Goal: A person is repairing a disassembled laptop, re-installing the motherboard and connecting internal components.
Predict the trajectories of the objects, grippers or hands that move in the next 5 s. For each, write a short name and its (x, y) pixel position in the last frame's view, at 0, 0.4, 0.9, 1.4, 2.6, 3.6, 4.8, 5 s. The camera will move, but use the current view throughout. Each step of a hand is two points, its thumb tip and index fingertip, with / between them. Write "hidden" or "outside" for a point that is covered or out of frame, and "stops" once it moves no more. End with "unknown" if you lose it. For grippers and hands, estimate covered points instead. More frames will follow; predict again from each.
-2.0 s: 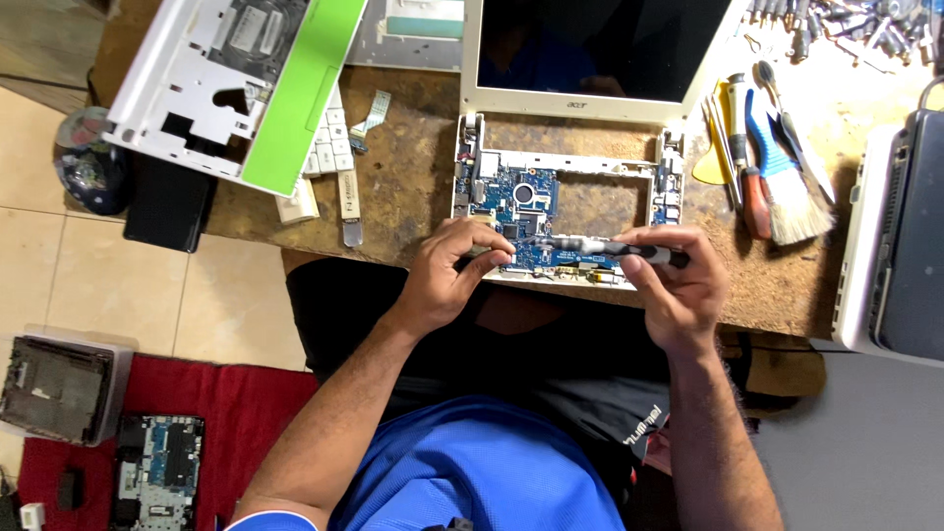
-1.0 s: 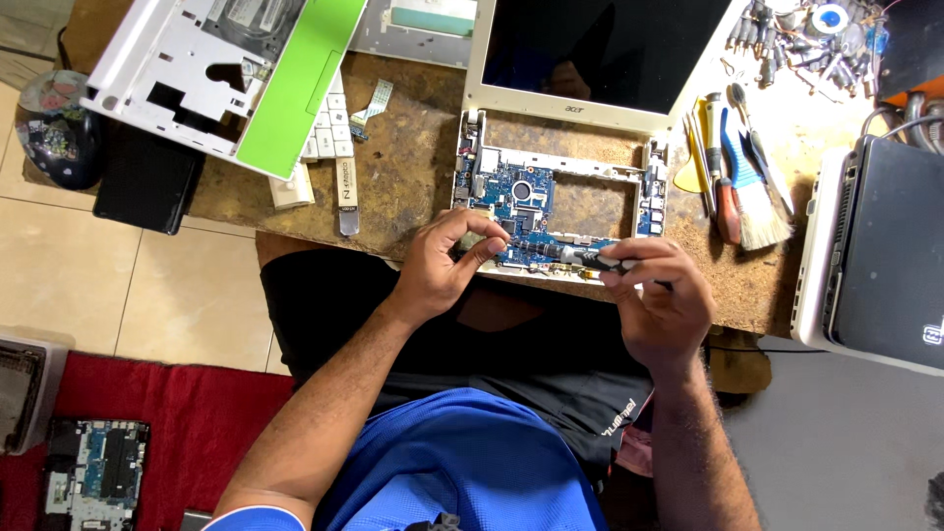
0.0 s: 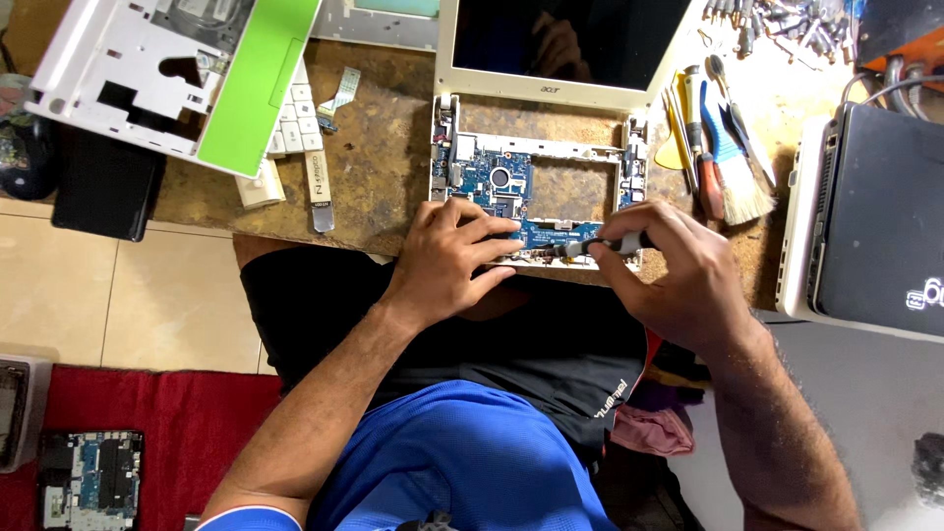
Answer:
black and silver precision screwdriver: (597, 246) (594, 245) (577, 247) (560, 241) (541, 252) (545, 254) (550, 248) (546, 246)
left hand: (514, 271)/(512, 248) (512, 269)/(513, 250) (513, 268)/(514, 249) (514, 268)/(513, 252) (511, 268)/(514, 250) (512, 268)/(513, 249) (350, 152)/(354, 144) (351, 147)/(349, 139)
right hand: (596, 244)/(605, 237) (582, 245)/(591, 236) (578, 253)/(572, 248) (559, 240)/(565, 223) (562, 246)/(548, 256) (563, 259)/(548, 268) (554, 254)/(555, 248) (553, 252)/(543, 239)

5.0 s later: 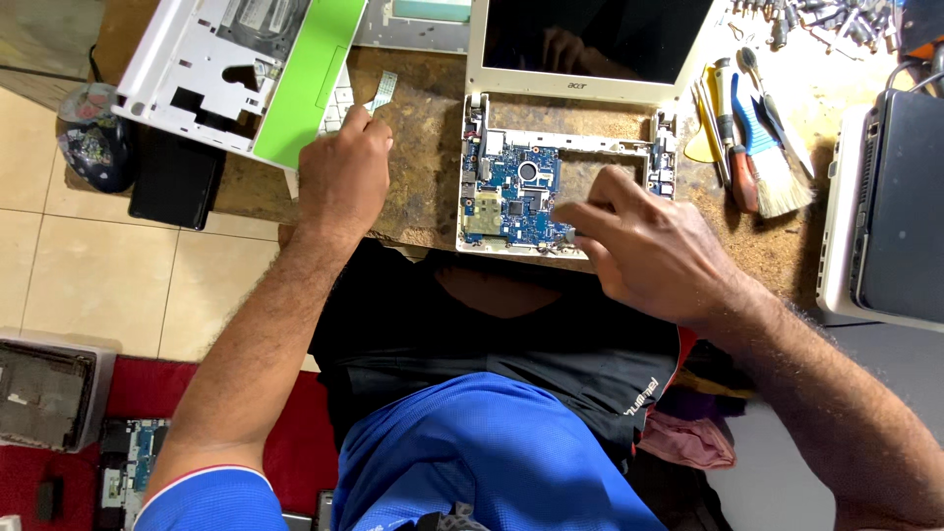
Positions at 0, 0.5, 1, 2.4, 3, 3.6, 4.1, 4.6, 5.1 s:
black and silver precision screwdriver: (569, 233) (568, 236) hidden (630, 219) (678, 247) (649, 246) (649, 246) (655, 247) (644, 241)
left hand: (385, 144)/(384, 138) (448, 145)/(449, 156) (548, 197)/(538, 210) (560, 212)/(561, 214) (597, 263)/(600, 235) stops
right hand: (575, 239)/(566, 227) (566, 240)/(570, 220) (559, 243)/(572, 221) (647, 221)/(655, 217) (672, 241)/(681, 246) (653, 247)/(658, 240) (662, 242)/(649, 241) (668, 245)/(652, 240) (652, 231)/(667, 234)

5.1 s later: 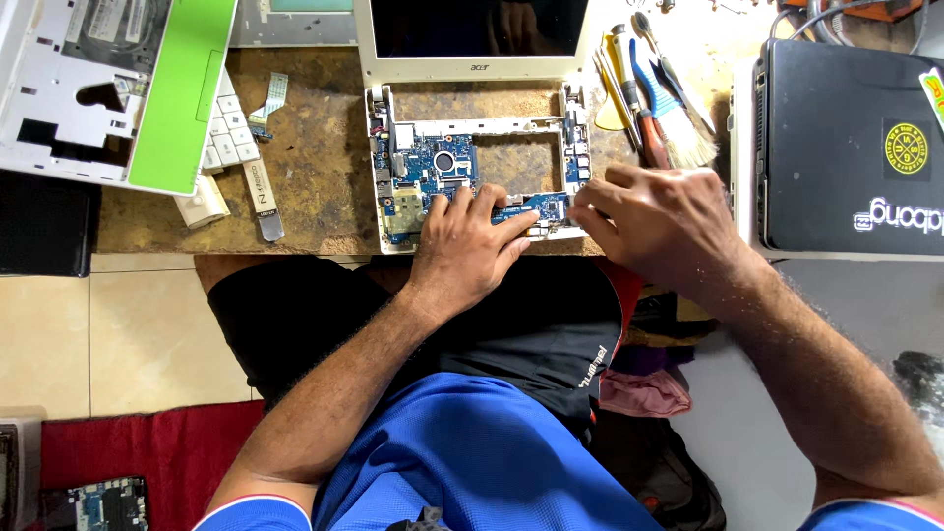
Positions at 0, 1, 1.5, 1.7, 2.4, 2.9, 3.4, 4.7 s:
black and silver precision screwdriver: (572, 218) (590, 208) (590, 205) (629, 189) (564, 116) (573, 128) (532, 159) (447, 221)
white ribbon cable with small circuit board: (271, 100) (271, 100) (271, 100) (271, 100) (276, 98) (270, 81) (394, 198) (410, 202)
left hand: (529, 242)/(530, 218) (403, 188)/(390, 139) (402, 189)/(391, 147) (400, 195)/(380, 142) (260, 132)/(246, 117) (267, 105)/(259, 105) (391, 226)/(389, 209) (400, 201)/(399, 198)
right hand: (578, 207)/(593, 208) (599, 216)/(560, 177) (584, 219)/(582, 192) (594, 205)/(594, 177) (589, 122)/(582, 133) (600, 141)/(595, 145) (544, 169)/(534, 148) (431, 206)/(431, 197)

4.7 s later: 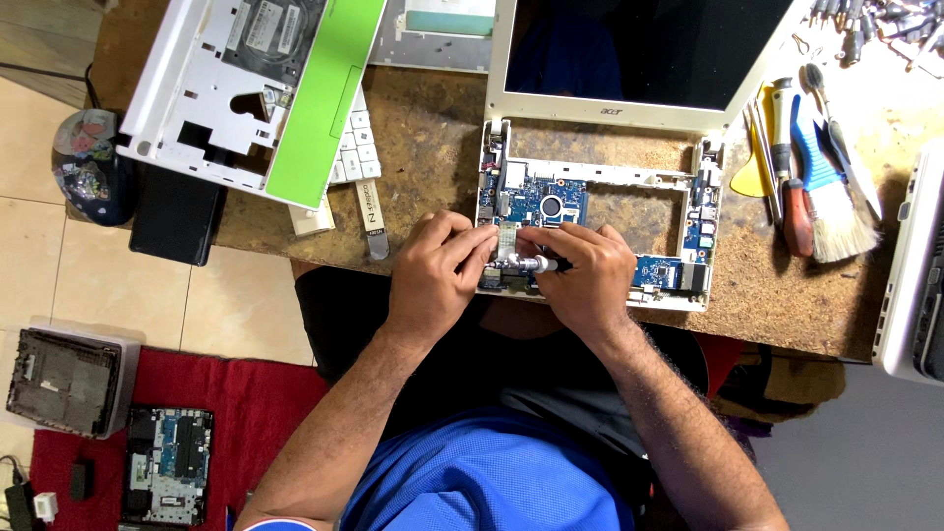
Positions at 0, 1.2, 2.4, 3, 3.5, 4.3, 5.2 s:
black and silver precision screwdriver: (537, 263) (534, 263) (523, 296) (524, 296) (524, 296) (532, 262) (531, 260)
left hand: (493, 237)/(493, 233) (488, 240)/(495, 227) (484, 286)/(493, 280) (483, 281)/(487, 276) (484, 278)/(488, 273) (483, 251)/(487, 244) (494, 237)/(492, 227)
right hand: (523, 244)/(525, 235) (524, 239)/(521, 229) (518, 260)/(505, 241) (513, 264)/(504, 244) (512, 261)/(504, 243) (521, 247)/(521, 225) (518, 243)/(518, 229)

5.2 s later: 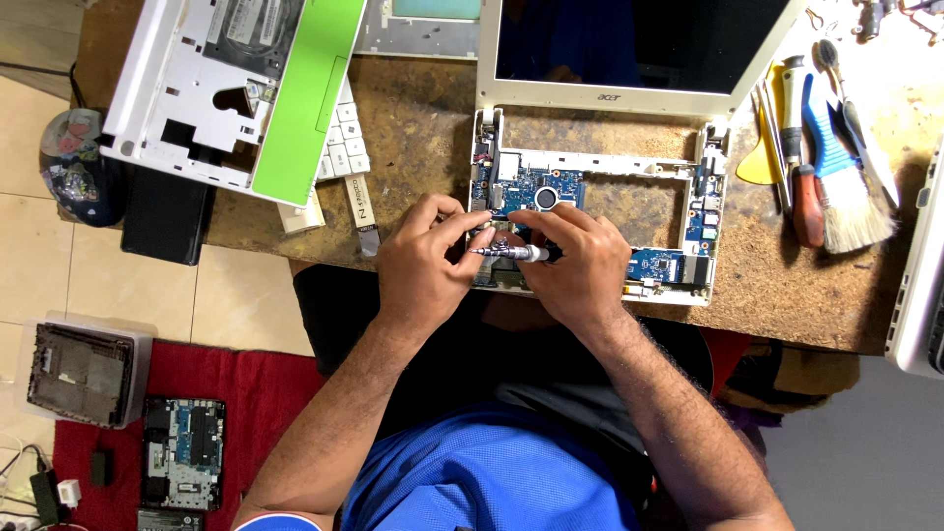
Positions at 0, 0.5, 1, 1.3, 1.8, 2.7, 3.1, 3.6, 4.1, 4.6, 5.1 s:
black and silver precision screwdriver: (528, 254) (529, 253) (535, 248) (535, 241) (532, 228) (510, 240) (503, 240) (507, 245) (504, 245) (538, 229) (558, 265)
white ribbon cable with small circuit board: (499, 240) (499, 239) (498, 235) (497, 250) (494, 249) (488, 260) (484, 260) (489, 258) (487, 257) (497, 249) (497, 249)
left hand: (489, 230)/(487, 220) (490, 228)/(487, 224) (489, 221)/(489, 214) (489, 224)/(486, 219) (490, 224)/(485, 220) (458, 278)/(459, 263) (472, 277)/(466, 261) (395, 176)/(398, 172) (416, 173)/(423, 179) (476, 261)/(487, 259) (481, 256)/(486, 256)
right hand: (514, 236)/(514, 221) (516, 236)/(518, 227) (519, 239)/(521, 221) (520, 239)/(518, 213) (517, 227)/(518, 205) (479, 263)/(500, 226) (481, 269)/(500, 235) (484, 268)/(500, 238) (480, 266)/(496, 236) (528, 244)/(521, 213) (563, 268)/(563, 264)

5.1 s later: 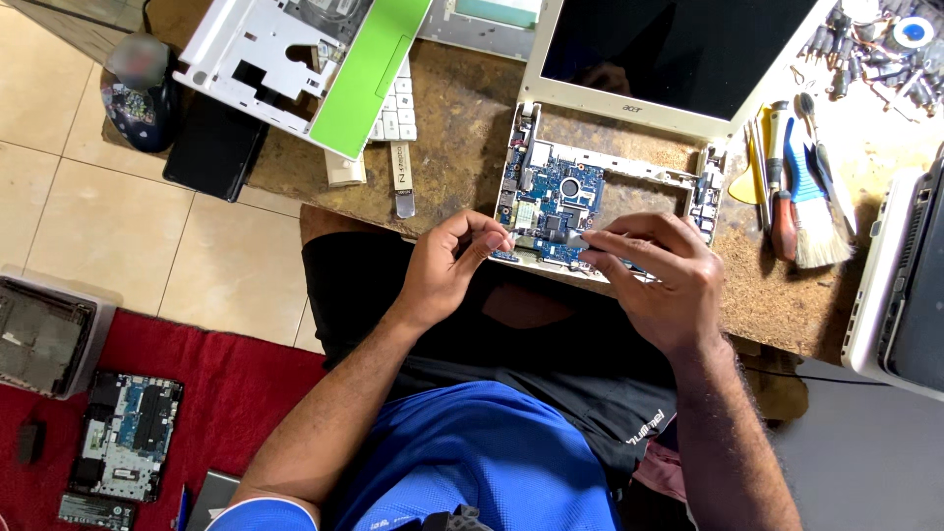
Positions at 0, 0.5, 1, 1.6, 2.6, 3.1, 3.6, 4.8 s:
black and silver precision screwdriver: (581, 242) (578, 244) (583, 247) (595, 214) (586, 233) (553, 236) (514, 238) hidden
left hand: (506, 233)/(509, 235) (503, 229)/(507, 235) (505, 232)/(507, 236) (465, 215)/(489, 200) (499, 255)/(489, 222) (504, 255)/(494, 222) stops
right hand: (585, 246)/(586, 241) (581, 245)/(581, 243) (607, 252)/(587, 260) (612, 210)/(645, 189) (565, 234)/(606, 203) (533, 240)/(541, 215) (502, 246)/(499, 225) (490, 244)/(484, 226)

